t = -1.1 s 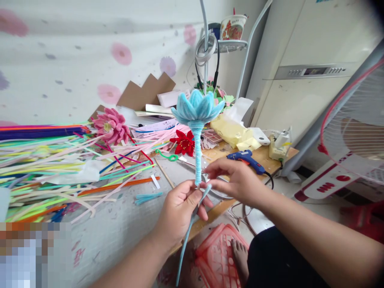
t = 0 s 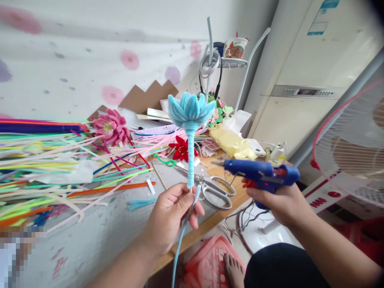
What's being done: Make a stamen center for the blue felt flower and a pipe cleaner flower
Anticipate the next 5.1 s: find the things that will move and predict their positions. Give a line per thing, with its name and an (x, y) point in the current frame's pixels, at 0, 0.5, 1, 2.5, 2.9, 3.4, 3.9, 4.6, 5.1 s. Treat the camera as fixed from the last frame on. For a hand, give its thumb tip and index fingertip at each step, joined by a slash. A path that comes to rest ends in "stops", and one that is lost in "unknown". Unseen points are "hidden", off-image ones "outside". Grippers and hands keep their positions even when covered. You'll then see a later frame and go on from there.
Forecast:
light blue flower on a wrapped stick: (191, 129) (194, 128) (194, 129) (194, 135) (200, 141) (207, 145) (209, 146) (183, 134) (188, 134)
light blue pipe cleaner: (181, 235) (177, 242) (176, 244) (173, 254) (170, 257) (176, 251) (179, 246) (193, 214) (197, 190)
blue hot glue gun: (263, 174) (249, 202) (248, 205) (249, 168) stops
left hand: (197, 192)/(200, 197) (197, 197)/(200, 202) (197, 197)/(199, 200) (195, 194)/(198, 196) (198, 194)/(199, 199) (202, 198)/(202, 202) (200, 198)/(203, 203) (193, 189)/(195, 190) (195, 193)/(196, 197)
right hand: (247, 190)/(250, 183) (239, 211)/(244, 215) (240, 212)/(245, 215) (252, 162)/(256, 163) (200, 185)/(191, 195) (203, 185)/(195, 196) (207, 182)/(195, 191) (212, 185)/(216, 185) (198, 188)/(201, 192)

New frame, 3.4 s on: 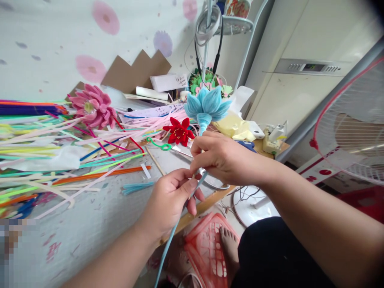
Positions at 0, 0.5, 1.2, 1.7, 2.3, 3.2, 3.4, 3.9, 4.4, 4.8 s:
light blue flower on a wrapped stick: (204, 122) (206, 121) (176, 108) (182, 109) (186, 108) (198, 105) (205, 103) (223, 103) (231, 96) (238, 96)
light blue pipe cleaner: (173, 232) (175, 227) (190, 195) (194, 170) (195, 171) (206, 181) (221, 198) (227, 189) (246, 210) (270, 252)
left hand: (199, 178)/(200, 183) (198, 179)/(200, 184) (190, 170)/(191, 171) (192, 174)/(193, 178) (193, 175)/(195, 182) (187, 172)/(191, 183) (189, 173)/(188, 181) (170, 165)/(164, 182) (164, 187)/(142, 234) (195, 204)/(199, 207)
right hand: (200, 165)/(192, 177) (205, 161)/(192, 171) (212, 162)/(217, 162) (195, 169)/(199, 172) (196, 167)/(201, 174) (195, 166)/(189, 165) (195, 165)/(190, 163) (202, 151)/(214, 158) (209, 168)/(222, 175) (215, 205)/(224, 203)

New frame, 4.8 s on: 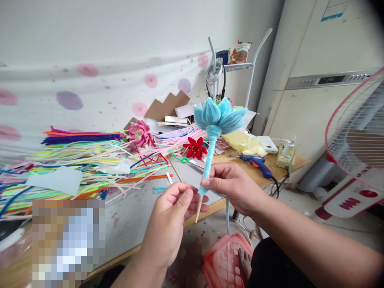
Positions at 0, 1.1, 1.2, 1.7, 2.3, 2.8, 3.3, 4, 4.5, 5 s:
light blue flower on a wrapped stick: (214, 133) (187, 151) (183, 152) (168, 164) (162, 175) (130, 195) (132, 193) (94, 240) (91, 252) (85, 265)
light blue pipe cleaner: (227, 210) (234, 236) (233, 238) (233, 247) (234, 249) (200, 217) (204, 210) (197, 200) (199, 191) (178, 188)
left hand: (195, 188)/(199, 192) (207, 217)/(203, 180) (204, 221)/(200, 184) (203, 227)/(193, 195) (203, 228)/(189, 208) (192, 215)/(178, 215) (192, 214)/(178, 215) (183, 211)/(173, 218) (182, 212)/(174, 219) (180, 217)/(173, 222)
right hand: (201, 184)/(210, 187) (197, 210)/(209, 213) (196, 213)/(207, 215) (192, 217)/(206, 222) (190, 225)/(201, 228) (198, 215)/(199, 218) (198, 226)/(197, 215) (193, 214)/(199, 214) (192, 212)/(190, 207) (191, 216)/(185, 213)

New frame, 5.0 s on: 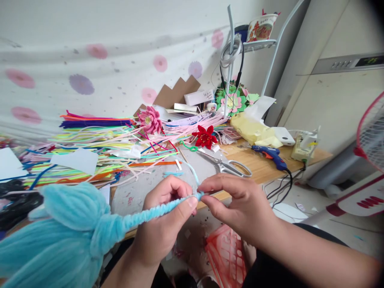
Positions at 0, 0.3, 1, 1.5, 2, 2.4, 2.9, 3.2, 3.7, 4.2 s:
light blue flower on a wrapped stick: (108, 231) (104, 242) (100, 227) (84, 197) hidden (3, 246) (54, 242) (40, 271) hidden (52, 261)
light blue pipe cleaner: (192, 170) (196, 197) (208, 189) (224, 178) (227, 238) (198, 173) (215, 200) (260, 228) (188, 198) (210, 208)
left hand: (195, 197)/(187, 202) (192, 201)/(186, 204) (206, 192)/(204, 186) (213, 175)/(207, 175) (185, 151)/(178, 157) (180, 172)/(176, 174) (207, 211)/(210, 214) (204, 220)/(214, 222) (178, 197)/(182, 199) (195, 229)/(204, 231)
right hand: (204, 197)/(199, 194) (202, 199)/(198, 199) (210, 192)/(211, 191) (244, 160)/(224, 159) (195, 188)/(197, 183) (217, 175)/(209, 181) (214, 190)/(219, 195) (209, 205)/(214, 201) (194, 214)/(199, 218) (213, 187)/(216, 194)

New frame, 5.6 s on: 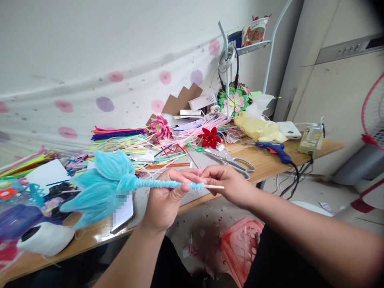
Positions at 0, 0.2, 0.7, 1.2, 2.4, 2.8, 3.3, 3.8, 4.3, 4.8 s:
light blue flower on a wrapped stick: (128, 184) (117, 186) (132, 161) (123, 174) (116, 168) (114, 173) (109, 179) (116, 176) (118, 172) (108, 174)
left hand: (190, 186)/(189, 185) (185, 182)/(182, 182) (186, 183)/(185, 186) (184, 175)/(181, 178) (178, 175)/(176, 179) (179, 180)/(178, 181) (178, 179)/(177, 180) (179, 177)/(176, 180) (181, 176)/(178, 180) (177, 177)/(175, 179)
right hand: (198, 184)/(204, 190) (195, 198)/(203, 210) (204, 180)/(206, 184) (193, 188)/(195, 198) (203, 177)/(206, 189) (205, 190)/(205, 198) (213, 182)/(196, 183) (208, 182)/(205, 183) (199, 180)/(204, 184) (204, 179)/(198, 178)

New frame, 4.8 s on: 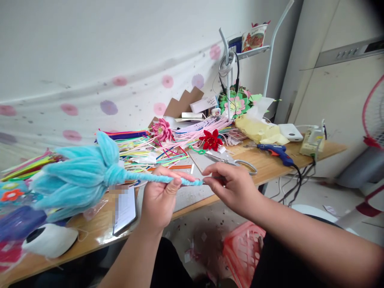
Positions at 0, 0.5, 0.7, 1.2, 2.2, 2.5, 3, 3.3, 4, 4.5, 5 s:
light blue flower on a wrapped stick: (115, 175) (130, 143) (124, 151) (142, 151) (151, 125) (147, 132) (145, 143) (149, 142) (145, 141) (158, 132) (166, 127)
left hand: (180, 178)/(178, 180) (190, 173)/(186, 171) (192, 173)/(191, 173) (190, 170)/(191, 177) (192, 176)/(193, 180) (193, 176)/(193, 182) (195, 175)/(194, 180) (197, 176)/(193, 187) (198, 180)/(192, 189) (198, 168)/(193, 180) (204, 168)/(196, 177)
right hand: (207, 180)/(201, 180) (203, 177)/(205, 182) (203, 178)/(202, 182) (202, 178)/(201, 182) (197, 189)/(201, 194) (198, 187)/(200, 191) (201, 185)/(206, 191) (198, 193)/(204, 196) (198, 196)/(208, 196) (201, 188)/(208, 191) (201, 187)/(208, 190)

